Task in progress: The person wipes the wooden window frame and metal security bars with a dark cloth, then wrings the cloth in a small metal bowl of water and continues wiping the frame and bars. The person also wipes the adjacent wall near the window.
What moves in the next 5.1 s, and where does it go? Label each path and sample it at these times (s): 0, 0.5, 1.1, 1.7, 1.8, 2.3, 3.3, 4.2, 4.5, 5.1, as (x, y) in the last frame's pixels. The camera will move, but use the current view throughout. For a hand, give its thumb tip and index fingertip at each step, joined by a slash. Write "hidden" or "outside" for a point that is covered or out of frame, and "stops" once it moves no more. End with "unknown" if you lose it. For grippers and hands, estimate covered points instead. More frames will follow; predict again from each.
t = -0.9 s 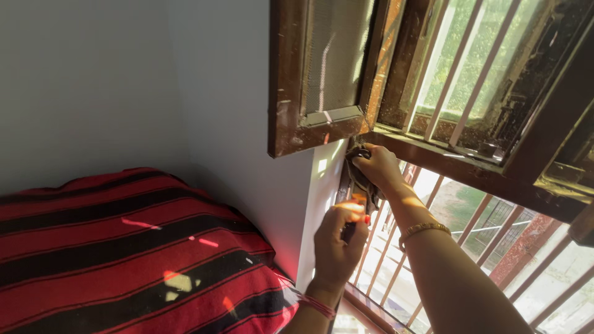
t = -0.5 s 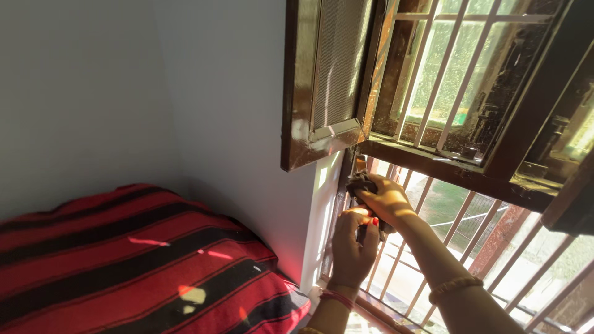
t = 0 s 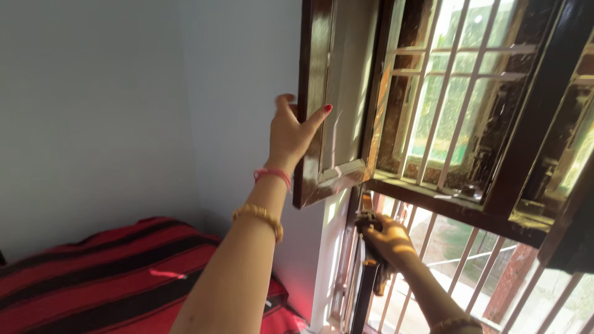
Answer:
dark cloth: (371, 239) (350, 52) (319, 148) (386, 61) (378, 81) (364, 182) (315, 197) (337, 200) (365, 186) (359, 198)
wooden mesh window shutter: (342, 88) (337, 93) (346, 89) (342, 103) (342, 106) (343, 101) (347, 108) (349, 132) (348, 113) (356, 135)
left hand: (330, 107)/(293, 99) (311, 104)/(311, 126) (307, 102)/(306, 124) (320, 107)/(305, 123) (320, 106)/(304, 125) (320, 100)/(301, 115) (326, 97)/(306, 112) (330, 111)/(311, 117) (329, 102)/(307, 117) (331, 113)/(315, 127)
right hand: (367, 232)/(370, 217) outside (313, 156)/(330, 124) (393, 48)/(406, 44) (388, 45)/(405, 36) (374, 164)/(382, 156) (317, 203)/(315, 180) (345, 193)/(342, 167) (357, 175)/(365, 159) (360, 186)/(354, 175)

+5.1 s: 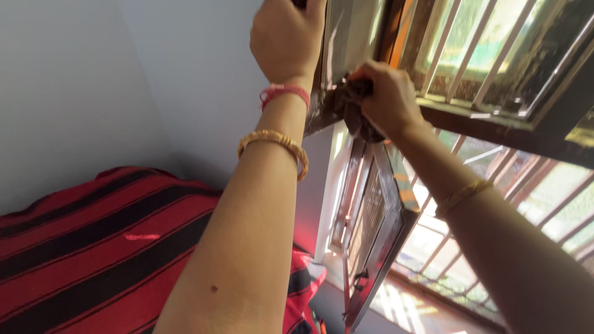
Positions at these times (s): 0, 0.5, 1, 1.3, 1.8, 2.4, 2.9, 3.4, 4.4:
dark cloth: (357, 109) (354, 109) (348, 105) (308, 130) outside (277, 110) (280, 95) (317, 9) outside
wooden mesh window shutter: (351, 28) (345, 14) outside outside outside outside outside outside outside
left hand: outside/(297, 14) outside/(299, 4) outside outside/(275, 13) outside outside outside outside outside
right hand: (358, 93)/(351, 80) (358, 84)/(353, 70) (352, 86)/(346, 72) (324, 116)/(313, 92) outside (289, 106)/(258, 104) (289, 76)/(259, 64) unknown

